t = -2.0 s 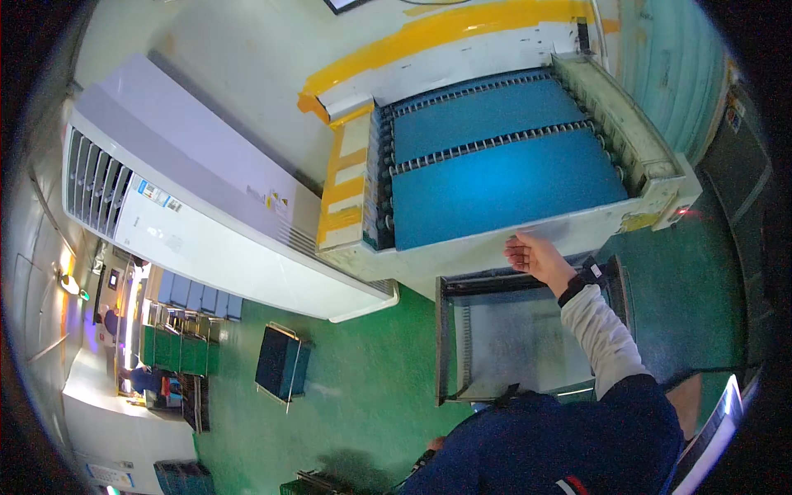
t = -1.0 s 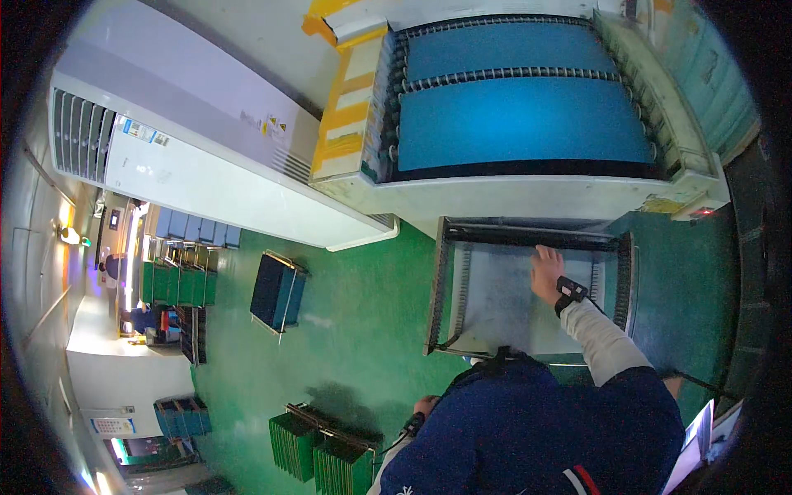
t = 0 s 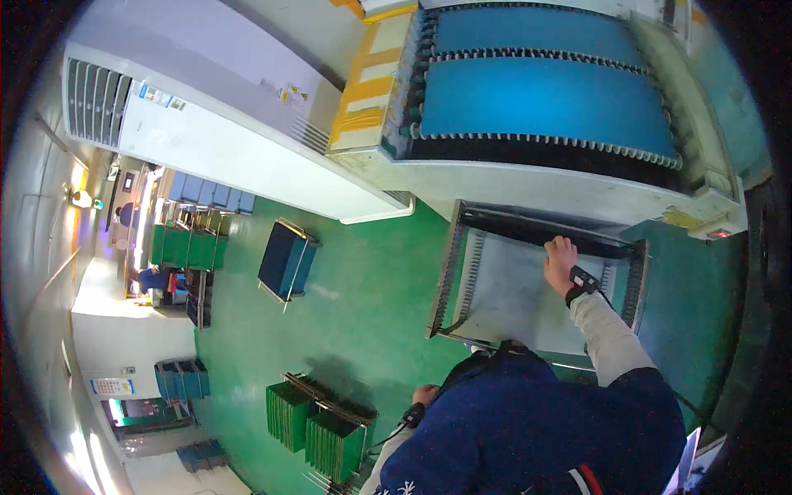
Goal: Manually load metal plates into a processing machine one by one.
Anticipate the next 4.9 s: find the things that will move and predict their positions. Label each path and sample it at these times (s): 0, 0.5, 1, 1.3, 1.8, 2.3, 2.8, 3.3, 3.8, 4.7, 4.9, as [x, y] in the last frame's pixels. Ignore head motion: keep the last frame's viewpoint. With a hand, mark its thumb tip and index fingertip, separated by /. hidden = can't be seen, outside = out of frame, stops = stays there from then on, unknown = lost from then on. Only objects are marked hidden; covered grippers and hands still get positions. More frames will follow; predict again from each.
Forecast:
blue metal plate: [544, 234] [525, 238] [519, 237] [542, 184] [551, 196] [554, 174] [549, 162] [548, 151] [558, 145] [554, 131] [556, 128]
left hand: [437, 387]/[436, 388] [442, 379]/[441, 378] [450, 367]/[448, 365] [445, 361]/[445, 358] [443, 356]/[440, 354] [439, 361]/[437, 359] [437, 364]/[436, 360] stops
right hand: [551, 259]/[548, 246] [561, 248]/[562, 245] [580, 232]/[584, 222] [602, 219]/[600, 209] [595, 233]/[592, 236] [589, 213]/[587, 216] [577, 202]/[574, 210] [572, 191]/[566, 198] [576, 183]/[568, 188] [569, 171]/[556, 178] [572, 170]/[557, 180]

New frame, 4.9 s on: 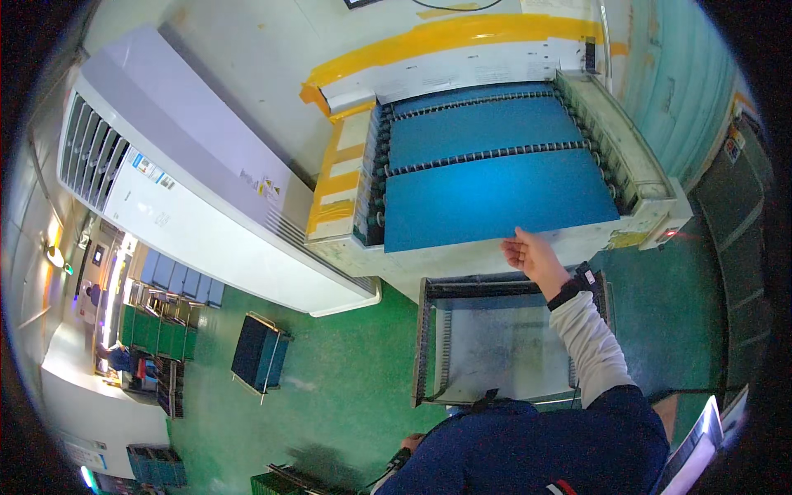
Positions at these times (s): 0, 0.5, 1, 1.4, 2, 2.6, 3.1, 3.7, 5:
blue metal plate: [500, 197] [485, 186] stops
blue metal plate: hidden hidden [507, 290] [506, 292] [489, 299] [497, 290] [521, 243] [513, 242] [502, 225]
right hand: [519, 229]/[508, 241] [507, 257]/[504, 268] [509, 308]/[509, 294] [512, 318]/[510, 305] [513, 308]/[515, 307] [529, 288]/[533, 283] [558, 270]/[560, 273] [549, 276]/[548, 281] [535, 255]/[535, 262]

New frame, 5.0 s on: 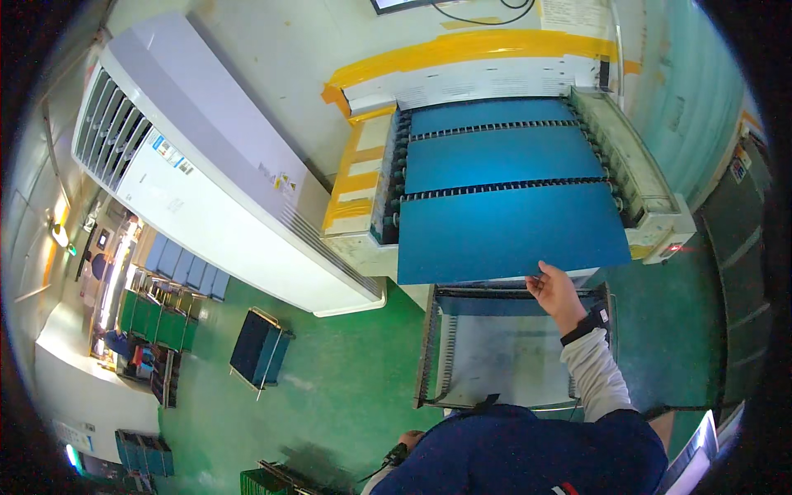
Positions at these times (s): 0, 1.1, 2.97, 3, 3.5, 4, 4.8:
blue metal plate: [512, 233] [510, 217] [497, 156] stops
blue metal plate: hidden hidden [515, 296] [515, 297] [513, 298] [510, 299] [491, 311]
left hand: [426, 435]/[423, 434] [425, 438]/[422, 437] [425, 445]/[422, 445] [424, 446]/[422, 446] [425, 451]/[423, 450] [425, 453]/[423, 452] [431, 446]/[429, 447]
right hand: [544, 262]/[543, 268] [539, 244]/[538, 251] [512, 306]/[517, 297] [514, 308]/[519, 297] [517, 317]/[519, 310] [519, 321]/[519, 311] [522, 315]/[524, 312]

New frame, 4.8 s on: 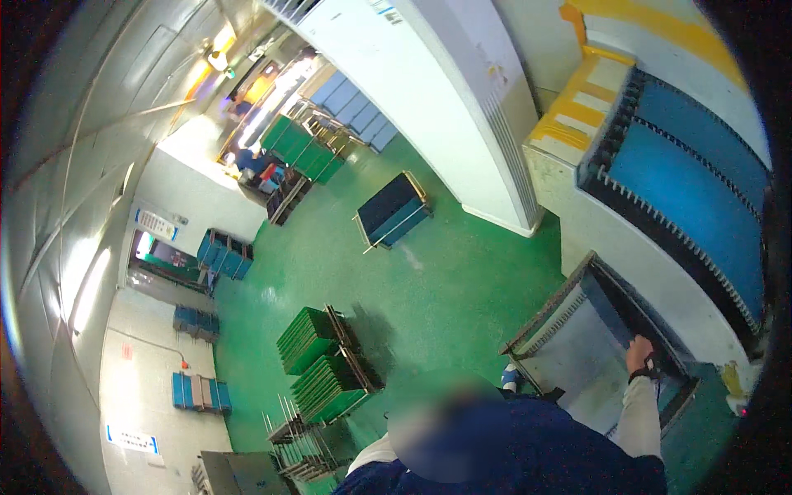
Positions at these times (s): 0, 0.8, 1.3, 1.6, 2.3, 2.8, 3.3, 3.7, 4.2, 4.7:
blue metal plate: [615, 316] [657, 291] [673, 297] [684, 285] [698, 280] [700, 269] [705, 263] [708, 257] [711, 252] [715, 250]
left hand: [478, 392]/[476, 391] [487, 384]/[486, 381] [487, 380]/[485, 378] [486, 380]/[484, 377] [482, 380]/[481, 377] stops
right hand: [633, 342]/[635, 341] [683, 341]/[685, 336] [685, 341]/[683, 346] [689, 336]/[686, 339] [689, 322]/[685, 328] [692, 307]/[689, 316] [692, 301]/[688, 306] [693, 295]/[688, 301] [695, 289]/[690, 295] [696, 287]/[686, 292]

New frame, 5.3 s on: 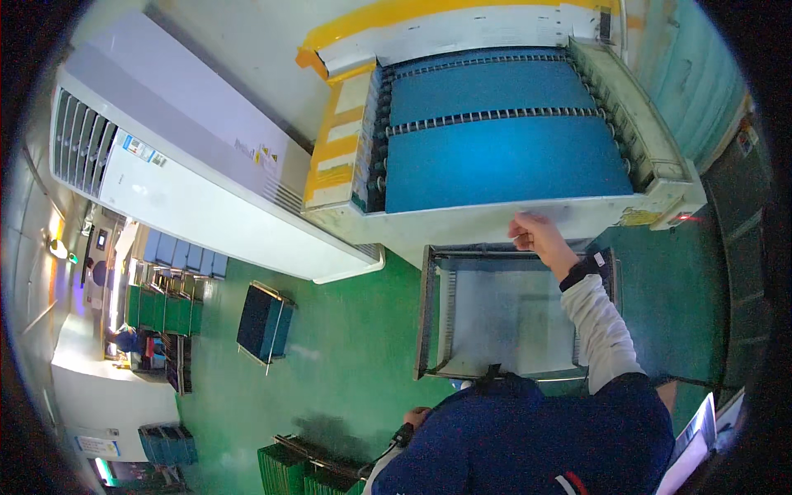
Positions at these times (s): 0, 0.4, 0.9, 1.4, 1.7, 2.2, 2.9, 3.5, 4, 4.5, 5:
blue metal plate: hidden [513, 255] [512, 261] [514, 260] [520, 251] [529, 204] [520, 213] [511, 209] [512, 199] [510, 190] [510, 184]
right hand: [521, 213]/[514, 227] [512, 264]/[517, 256] [516, 271]/[520, 270] [523, 273]/[527, 272] [530, 259]/[538, 259] [561, 250]/[560, 241] [553, 259]/[558, 265] [545, 249]/[541, 257] [543, 237]/[539, 245] [541, 228]/[537, 236] [540, 221]/[536, 227]

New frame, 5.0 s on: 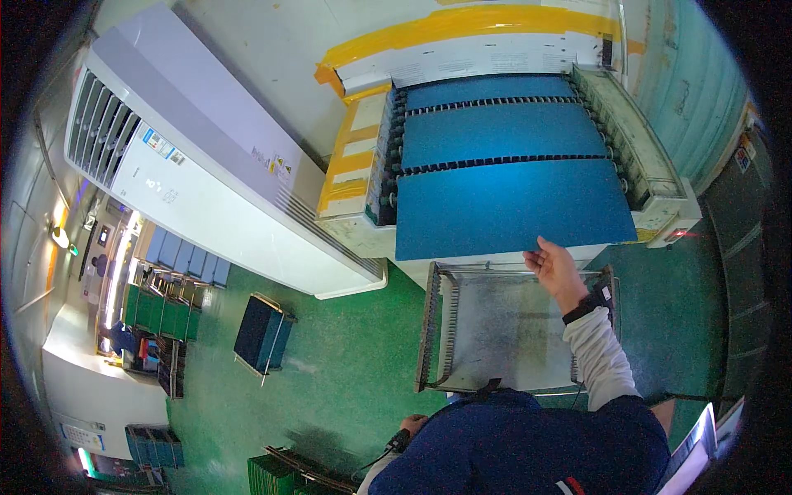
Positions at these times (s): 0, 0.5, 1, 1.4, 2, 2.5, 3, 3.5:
blue metal plate: [514, 205] [510, 199] [513, 195] [511, 191] [511, 187] [510, 183] [508, 176] [508, 176]
left hand: [427, 419]/[425, 418] [427, 419]/[424, 419] [428, 421]/[425, 420] [428, 421]/[425, 420] [428, 421]/[426, 421] [429, 422]/[427, 421] [455, 409]/[449, 409] [482, 404]/[470, 410]
right hand: [542, 238]/[538, 244] [540, 230]/[536, 236] [540, 226]/[537, 231] [539, 222]/[536, 228] [538, 215]/[529, 227] [537, 213]/[525, 227] [512, 269]/[511, 279] [489, 271]/[497, 269]

